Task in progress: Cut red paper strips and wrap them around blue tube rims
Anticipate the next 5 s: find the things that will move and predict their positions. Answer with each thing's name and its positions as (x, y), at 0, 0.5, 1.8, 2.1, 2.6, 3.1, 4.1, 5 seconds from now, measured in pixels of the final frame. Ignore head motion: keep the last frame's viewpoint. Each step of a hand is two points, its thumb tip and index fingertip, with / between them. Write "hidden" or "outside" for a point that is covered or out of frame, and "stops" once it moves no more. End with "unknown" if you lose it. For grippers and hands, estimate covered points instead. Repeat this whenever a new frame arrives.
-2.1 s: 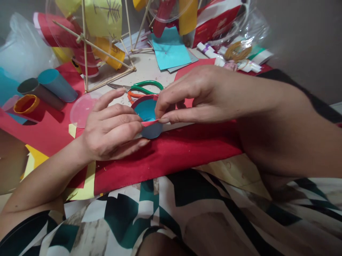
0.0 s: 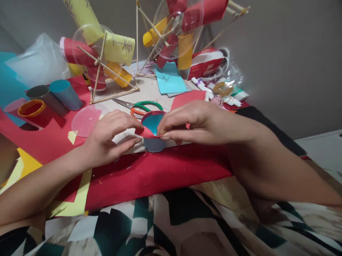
blue paper tube: (154, 134) (153, 157) (146, 156) (148, 157) (149, 155) (148, 156) (147, 156) (145, 156)
red paper strip: (147, 133) (146, 141) (150, 147) (150, 146) (150, 141) (144, 143) (143, 140) (145, 144)
left hand: (141, 140)/(144, 132) (140, 148)/(146, 130) (141, 154)/(144, 150) (141, 156)/(145, 156) (134, 148)/(145, 148) (137, 154)/(148, 142) (141, 152)/(148, 136) (138, 152)/(143, 153)
right hand: (161, 139)/(162, 142) (160, 140)/(155, 140) (154, 141)/(158, 145) (155, 140)/(157, 145) (153, 146)/(147, 141) (154, 143)/(148, 143) (149, 141)/(147, 142) (148, 148)/(145, 144)

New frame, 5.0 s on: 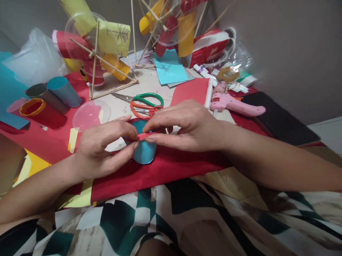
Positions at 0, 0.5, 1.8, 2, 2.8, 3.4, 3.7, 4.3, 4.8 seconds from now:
blue paper tube: (144, 148) (143, 149) (144, 140) (144, 144) (144, 143) (145, 145) (149, 136) (153, 137) (134, 169)
red paper strip: (144, 136) (143, 140) (145, 154) (143, 151) (142, 145) (146, 148) (155, 147) (154, 143) (136, 141)
left hand: (137, 145)/(142, 145) (138, 145)/(144, 139) (139, 153)/(141, 156) (137, 151)/(140, 154) (138, 152)/(136, 150) (139, 151)/(139, 152) (140, 153)/(141, 155) (141, 149)/(143, 150) (120, 148)/(117, 145)
right hand: (147, 140)/(144, 137) (146, 144)/(146, 140) (148, 152)/(150, 156) (146, 153)/(146, 152) (151, 148)/(147, 147) (151, 144)/(151, 145) (147, 117)/(152, 117) (158, 110)/(160, 120) (156, 143)/(151, 143)

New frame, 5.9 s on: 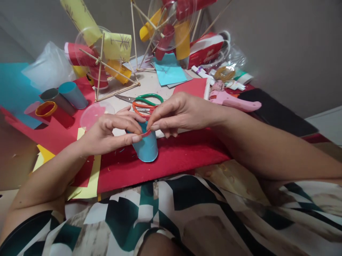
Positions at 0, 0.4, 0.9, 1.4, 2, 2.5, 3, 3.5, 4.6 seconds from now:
blue paper tube: (145, 144) (152, 132) (144, 111) (143, 98) (149, 102) (146, 107) (146, 107) (142, 99) (139, 102)
red paper strip: (145, 134) (144, 121) (130, 104) (116, 96) (124, 105) (120, 107) (121, 109) (115, 98) (112, 101)
left hand: (140, 143)/(142, 142) (138, 139)/(135, 138) (129, 116)/(131, 111) (118, 108)/(119, 107) (115, 101)/(121, 106) (125, 108)/(124, 118) (124, 107)/(125, 115) (122, 110)/(120, 113) (118, 102)/(121, 109)
right hand: (151, 129)/(148, 134) (152, 107)/(138, 98) (142, 134)/(129, 87) (156, 76)/(144, 74) (148, 94)/(150, 74) (143, 110)/(146, 73) (143, 113)/(145, 72) (151, 90)/(146, 72) (141, 117)/(142, 74)

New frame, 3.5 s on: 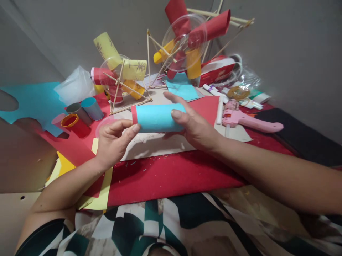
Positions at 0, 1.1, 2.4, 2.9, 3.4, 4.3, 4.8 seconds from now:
blue paper tube: (159, 118) (155, 120) (155, 140) (156, 141) (156, 140) (155, 141) (154, 166)
red paper strip: (134, 116) (132, 118) (155, 144) (157, 144) (158, 144) (156, 144) (155, 146)
left hand: (141, 127)/(138, 129) (137, 120)/(138, 125) (157, 149)/(151, 146) (158, 149)/(153, 146) (159, 146)/(153, 149) (155, 146)/(152, 146) (145, 152)/(142, 151)
right hand: (169, 112)/(162, 93) (157, 135)/(160, 96) (160, 146)/(156, 147) (159, 146)/(160, 148) (158, 145)/(160, 149) (158, 143)/(159, 146) (170, 142)/(160, 140)

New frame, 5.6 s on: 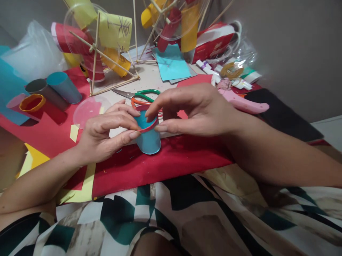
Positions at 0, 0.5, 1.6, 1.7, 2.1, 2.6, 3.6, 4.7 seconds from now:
blue paper tube: (148, 134) (141, 132) (143, 133) (146, 136) (145, 144) (145, 135) (149, 126) (139, 114)
red paper strip: (149, 128) (142, 131) (144, 134) (149, 131) (143, 135) (144, 137) (150, 131) hidden
left hand: (142, 138)/(141, 138) (138, 136)/(142, 133) (141, 139)/(140, 139) (138, 140)/(138, 141) (143, 147)/(144, 141) (140, 142)/(141, 143) unknown
right hand: (153, 128)/(145, 121) (152, 130)/(150, 133) (149, 133)/(146, 134) (153, 135)/(141, 127) (154, 137)/(151, 135) (151, 136)/(152, 139) (160, 105)/(157, 114) (155, 81)/(138, 79)

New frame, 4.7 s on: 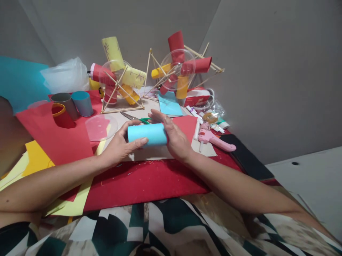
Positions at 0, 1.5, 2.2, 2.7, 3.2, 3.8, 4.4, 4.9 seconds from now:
blue paper tube: (148, 134) (138, 125) (166, 113) (165, 108) (152, 121) (146, 112) (155, 103) (129, 108)
red paper strip: hidden (134, 125) (161, 116) (150, 105) (136, 121) (129, 116) (162, 118) (135, 115)
left hand: (150, 140)/(142, 125) (148, 145)/(145, 124) (142, 136)/(139, 117) (141, 138)/(141, 125) (139, 132)/(134, 116) (137, 127)/(137, 130) (139, 134)/(140, 136) (139, 136)/(140, 138)
right hand: (165, 116)/(150, 110) (158, 116)/(146, 123) (176, 106)/(172, 104) (173, 104)/(178, 104) (161, 114)/(161, 109) (154, 117)/(152, 109) (151, 98)/(152, 96) (124, 101)/(126, 108)

